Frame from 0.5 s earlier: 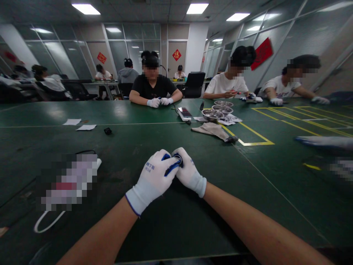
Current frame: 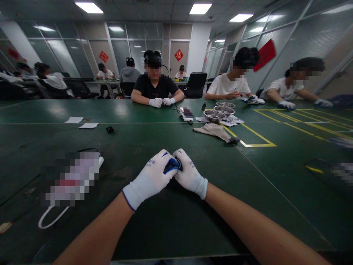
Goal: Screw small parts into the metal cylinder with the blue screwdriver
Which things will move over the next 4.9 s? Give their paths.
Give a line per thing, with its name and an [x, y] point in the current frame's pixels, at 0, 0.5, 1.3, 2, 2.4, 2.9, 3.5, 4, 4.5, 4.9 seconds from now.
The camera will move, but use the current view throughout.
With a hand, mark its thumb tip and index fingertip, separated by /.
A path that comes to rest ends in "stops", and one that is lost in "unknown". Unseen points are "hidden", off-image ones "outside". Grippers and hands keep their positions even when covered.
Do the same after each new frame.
metal cylinder with shaft: [178, 163] [181, 160] [184, 158] [178, 166] [179, 165] [179, 165] [177, 164] stops
left hand: [174, 169]/[176, 164] [169, 156]/[169, 156] [169, 162]/[174, 160] [173, 164]/[174, 164] [177, 166]/[178, 167] [176, 166]/[175, 167] [173, 166]/[173, 162] [174, 166]/[171, 163] [175, 163]/[174, 163] [173, 163]/[173, 161]
right hand: [171, 167]/[173, 167] [171, 160]/[173, 159] [170, 162]/[174, 163] [168, 170]/[173, 170] [169, 168]/[173, 167] [172, 168]/[173, 166] [172, 168]/[171, 166] [171, 169]/[170, 166] [170, 166]/[169, 163] [171, 166]/[168, 162]

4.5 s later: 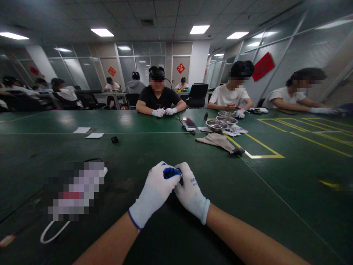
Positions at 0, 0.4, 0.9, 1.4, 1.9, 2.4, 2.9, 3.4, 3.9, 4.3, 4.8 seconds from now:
metal cylinder with shaft: [179, 174] [179, 174] [189, 165] [188, 165] [186, 166] [183, 172] [183, 171] [184, 171] [183, 175] stops
left hand: [179, 175]/[177, 175] [176, 174]/[176, 173] [169, 164]/[154, 147] [170, 179]/[176, 177] [170, 178]/[172, 178] [176, 173]/[179, 169] [175, 170]/[177, 167] [178, 174]/[180, 169] [179, 175]/[181, 174] stops
right hand: [173, 177]/[172, 175] [174, 177]/[171, 174] [181, 165]/[183, 165] [181, 165]/[183, 165] [178, 166]/[180, 166] [175, 174]/[177, 172] [176, 171]/[179, 170] [177, 175]/[178, 172] [175, 178]/[176, 175] stops

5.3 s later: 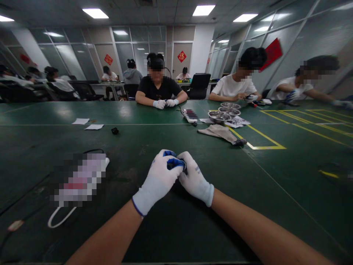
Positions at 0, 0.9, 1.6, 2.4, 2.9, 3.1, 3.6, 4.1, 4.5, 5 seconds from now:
metal cylinder with shaft: [184, 165] [186, 161] [187, 162] [165, 155] [166, 152] [167, 150] [176, 143] stops
left hand: [181, 165]/[182, 164] [178, 171]/[186, 164] [185, 172]/[184, 160] [156, 158]/[158, 147] [155, 157]/[153, 152] [156, 158]/[154, 154] [157, 160]/[156, 156] [157, 156]/[154, 150] [133, 140]/[144, 137] [151, 146]/[156, 146]
right hand: [176, 169]/[176, 164] [173, 169]/[175, 164] [172, 170]/[184, 141] [195, 146]/[201, 137] [196, 146]/[202, 137] [196, 146]/[201, 138] [211, 139]/[207, 139] [214, 137]/[203, 139] [236, 137]/[221, 136] [241, 138]/[250, 141]

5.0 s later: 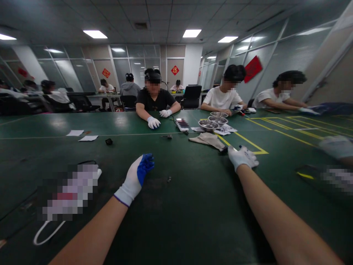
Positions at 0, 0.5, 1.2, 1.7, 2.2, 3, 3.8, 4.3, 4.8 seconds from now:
metal cylinder with shaft: [226, 150] [229, 147] [175, 161] [178, 166] [184, 164] [188, 161] [185, 164] [185, 162] [187, 162]
bunch of small metal parts: hidden hidden hidden hidden hidden [156, 135] [167, 133] [165, 136] [162, 139]
left hand: [144, 155]/[149, 156] [147, 156]/[150, 156] [171, 177]/[170, 167] [168, 165]/[169, 174] [165, 165]/[165, 176] [163, 168]/[162, 164] [165, 126]/[163, 128] [163, 135]/[158, 132] [165, 142]/[161, 135]
right hand: [229, 145]/[238, 147] [222, 147]/[228, 145] [169, 157]/[172, 161] [171, 161]/[175, 161] [177, 159]/[182, 159] [188, 155]/[188, 156] [183, 161]/[181, 162] [183, 162]/[180, 163] [185, 159]/[181, 161]

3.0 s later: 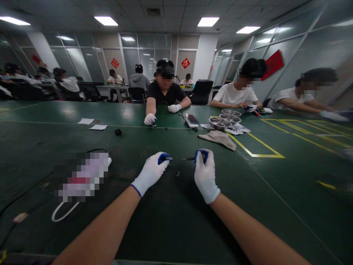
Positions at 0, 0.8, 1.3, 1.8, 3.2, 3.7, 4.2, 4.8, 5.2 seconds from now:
metal cylinder with shaft: [201, 157] [195, 162] [196, 160] [197, 159] [203, 155] [193, 154] [187, 164] [183, 168] [182, 167]
bunch of small metal parts: [167, 128] [175, 128] [173, 130] [171, 133] [178, 171] stops
left hand: [171, 162]/[171, 158] [174, 120]/[172, 122] [172, 130]/[166, 125] [173, 137]/[169, 129] [171, 173]/[172, 169] [171, 159]/[173, 153] [179, 166]/[182, 159] [182, 171]/[180, 168] [180, 170]/[179, 168]
right hand: [199, 151]/[199, 153] [193, 157]/[190, 157] [193, 158]/[189, 158] [195, 155]/[190, 157] [197, 149]/[197, 151] [186, 156]/[186, 149] [180, 166]/[181, 166] [176, 174]/[176, 167] [178, 172]/[176, 165]

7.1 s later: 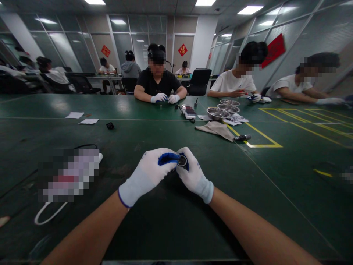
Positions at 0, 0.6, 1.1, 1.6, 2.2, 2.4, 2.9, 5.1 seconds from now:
metal cylinder with shaft: [182, 160] [180, 162] [186, 156] [185, 155] [181, 160] [181, 161] [178, 159] [163, 122]
left hand: [176, 163]/[180, 159] [179, 165]/[178, 165] [167, 164]/[171, 160] [168, 160]/[170, 157] [177, 162]/[179, 158] [178, 162]/[180, 161] [173, 158]/[172, 152] [166, 160]/[167, 154]

